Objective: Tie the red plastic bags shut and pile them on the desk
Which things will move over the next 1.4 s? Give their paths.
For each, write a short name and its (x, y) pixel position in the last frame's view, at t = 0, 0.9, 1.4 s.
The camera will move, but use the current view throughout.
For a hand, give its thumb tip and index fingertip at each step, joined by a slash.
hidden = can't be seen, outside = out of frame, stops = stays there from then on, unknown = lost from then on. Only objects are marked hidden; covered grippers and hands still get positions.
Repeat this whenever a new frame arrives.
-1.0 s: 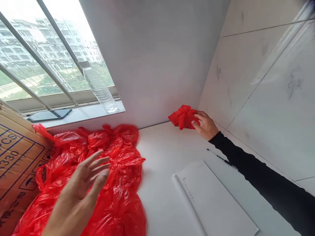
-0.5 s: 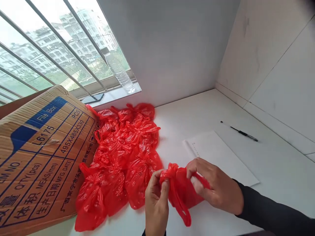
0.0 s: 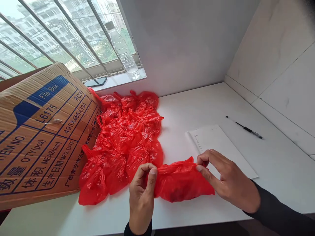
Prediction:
red plastic bag: (182, 182) (176, 180) (173, 170)
left hand: (155, 169)/(156, 173) (137, 177)/(135, 173) (153, 182)/(151, 182)
right hand: (201, 168)/(201, 172) (212, 165)/(214, 170) (196, 195)/(184, 191)

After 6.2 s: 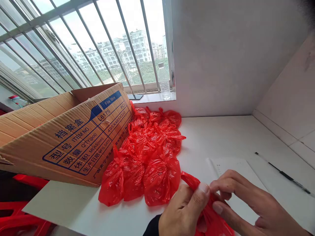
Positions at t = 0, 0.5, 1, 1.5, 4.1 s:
red plastic bag: (209, 213) (200, 207) (205, 211) (203, 215) (142, 110)
left hand: (203, 186)/(205, 200) (190, 169)/(204, 176) (213, 209)/(204, 208) (196, 200)/(207, 182) (156, 111)/(153, 109)
right hand: (216, 203)/(211, 198) (214, 182)/(210, 172) (212, 199)/(201, 184) (201, 185)/(200, 198) (237, 180)/(235, 182)

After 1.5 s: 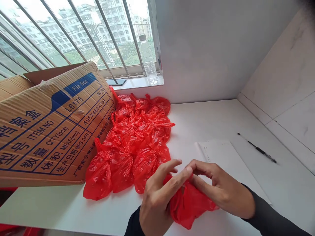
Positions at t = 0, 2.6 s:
red plastic bag: (190, 203) (125, 99)
left hand: (183, 188)/(194, 171) (141, 99)/(138, 97)
right hand: (188, 175)/(187, 187) (220, 161)/(218, 162)

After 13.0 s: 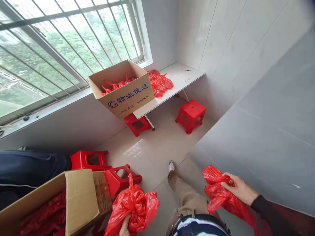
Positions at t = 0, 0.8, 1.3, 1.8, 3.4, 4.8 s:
large bunch of red plastic bags: (133, 208) hidden hidden (146, 70) (166, 61) (166, 61)
small bunch of red plastic bags: (224, 193) (191, 107) (191, 84) (186, 75) (175, 59) (175, 59)
right hand: (219, 180)/(222, 182) (190, 96)/(192, 98) (189, 76)/(190, 77) (185, 63)/(186, 65) (181, 70)/(181, 72) (189, 87)/(188, 89)

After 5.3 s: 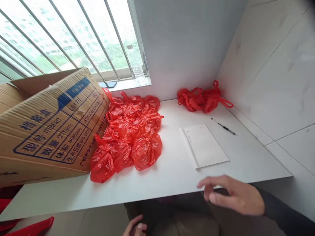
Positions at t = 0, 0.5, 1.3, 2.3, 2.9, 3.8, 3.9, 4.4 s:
red plastic bag: hidden (191, 101) (163, 124) (157, 149) (160, 149) (161, 150) (158, 148) (158, 147)
right hand: (210, 195)/(200, 187) (188, 103)/(191, 99) (163, 123)/(162, 121) (163, 147)/(159, 141) (168, 141)/(168, 143) (171, 144)/(171, 144) (176, 137)/(178, 139) (182, 135)/(183, 135)

